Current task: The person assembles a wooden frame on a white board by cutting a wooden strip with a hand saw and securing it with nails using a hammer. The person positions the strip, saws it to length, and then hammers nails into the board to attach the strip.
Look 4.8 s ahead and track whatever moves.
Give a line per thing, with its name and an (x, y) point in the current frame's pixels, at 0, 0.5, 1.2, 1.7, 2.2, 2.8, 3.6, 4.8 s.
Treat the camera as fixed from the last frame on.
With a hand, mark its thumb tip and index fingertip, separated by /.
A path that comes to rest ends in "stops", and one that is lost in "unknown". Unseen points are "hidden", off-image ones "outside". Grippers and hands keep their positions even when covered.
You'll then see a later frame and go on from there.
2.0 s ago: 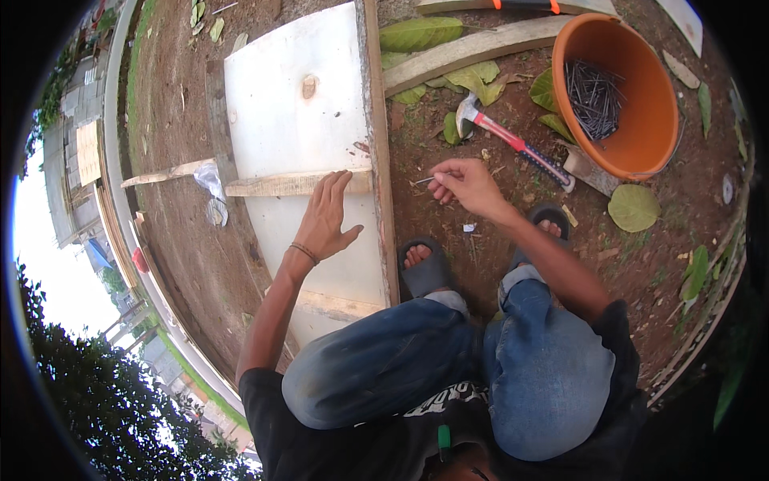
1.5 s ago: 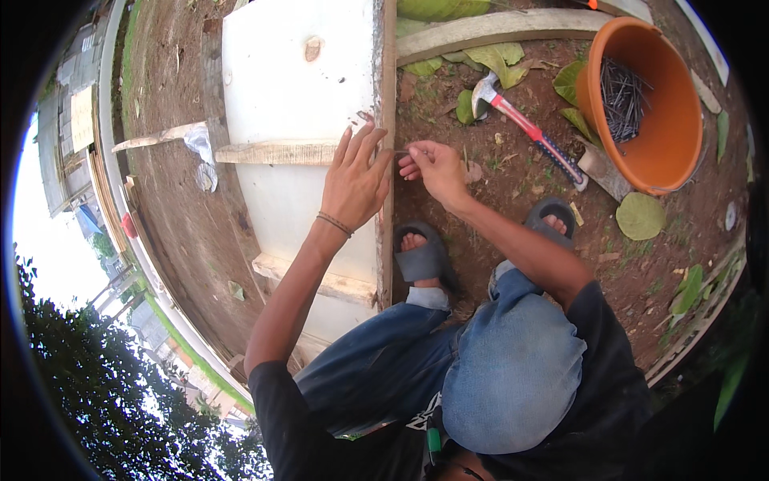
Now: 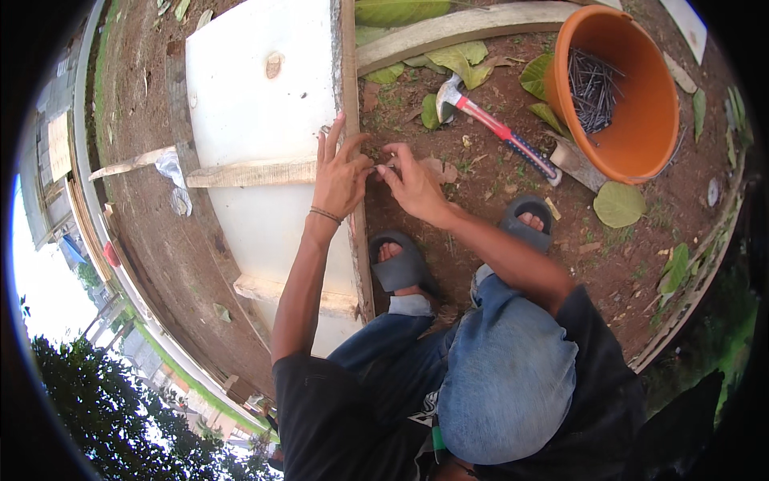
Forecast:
red-handled claw hammer: (496, 127) (488, 123) (439, 236) (457, 237) (416, 227) (485, 236) (479, 249) (524, 261)
steel nail: (374, 170) (375, 168) (377, 165) (376, 166) (378, 165) (357, 158) stops
left hand: (366, 169)/(368, 170) (365, 163)/(366, 166) (368, 170)/(368, 168) (370, 168)/(367, 167) (367, 166)/(366, 165) (350, 111)/(333, 119) (346, 103)/(339, 114) (338, 115)/(332, 123)
right hand: (385, 169)/(390, 152) (503, 148)/(508, 133) (445, 240)/(433, 251) (453, 234)/(437, 245) (412, 231)/(403, 243) (483, 235)/(467, 239) (464, 238)/(448, 244) (492, 252)/(480, 253)

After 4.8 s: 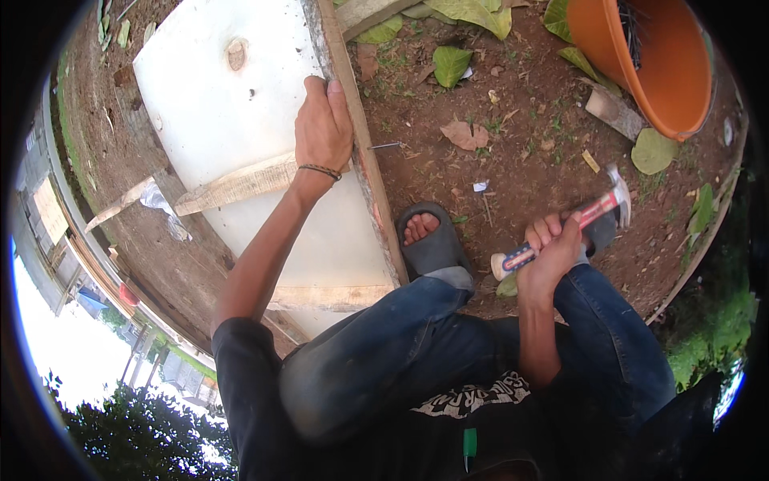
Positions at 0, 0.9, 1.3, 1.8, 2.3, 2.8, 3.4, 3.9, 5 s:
red-handled claw hammer: (574, 225) (492, 223) (564, 211) (416, 220) (565, 214) (421, 222) (399, 230) (513, 165) (484, 184)
left hand: (337, 89)/(330, 100) (336, 85)/(330, 98) (335, 89)/(329, 101) (338, 91)/(334, 104) (333, 88)/(329, 102) (337, 78)/(331, 91) (331, 68)/(326, 83) (350, 85)/(322, 84) (400, 89)/(369, 83)
right hand: (538, 218)/(526, 220) (486, 224)/(475, 233) (533, 210)/(522, 210) (437, 231)/(432, 249) (542, 201)/(528, 209) (445, 233)/(441, 250) (393, 222)/(398, 242) (510, 152)/(505, 167) (465, 179)/(466, 184)

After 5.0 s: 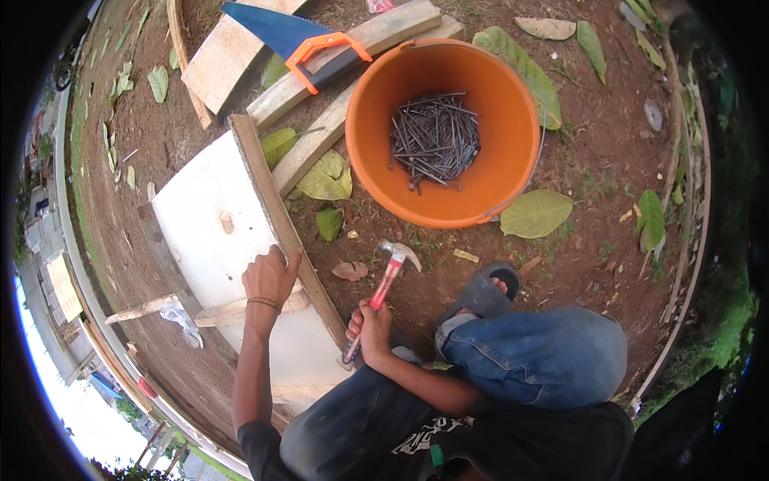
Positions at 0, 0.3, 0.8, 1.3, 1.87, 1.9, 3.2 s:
left hand: (296, 253)/(276, 253) (410, 152)/(410, 143) (447, 164)/(469, 146) (437, 163)/(453, 143) (445, 144)/(460, 125) (446, 144)/(461, 126) (365, 131)/(368, 135)

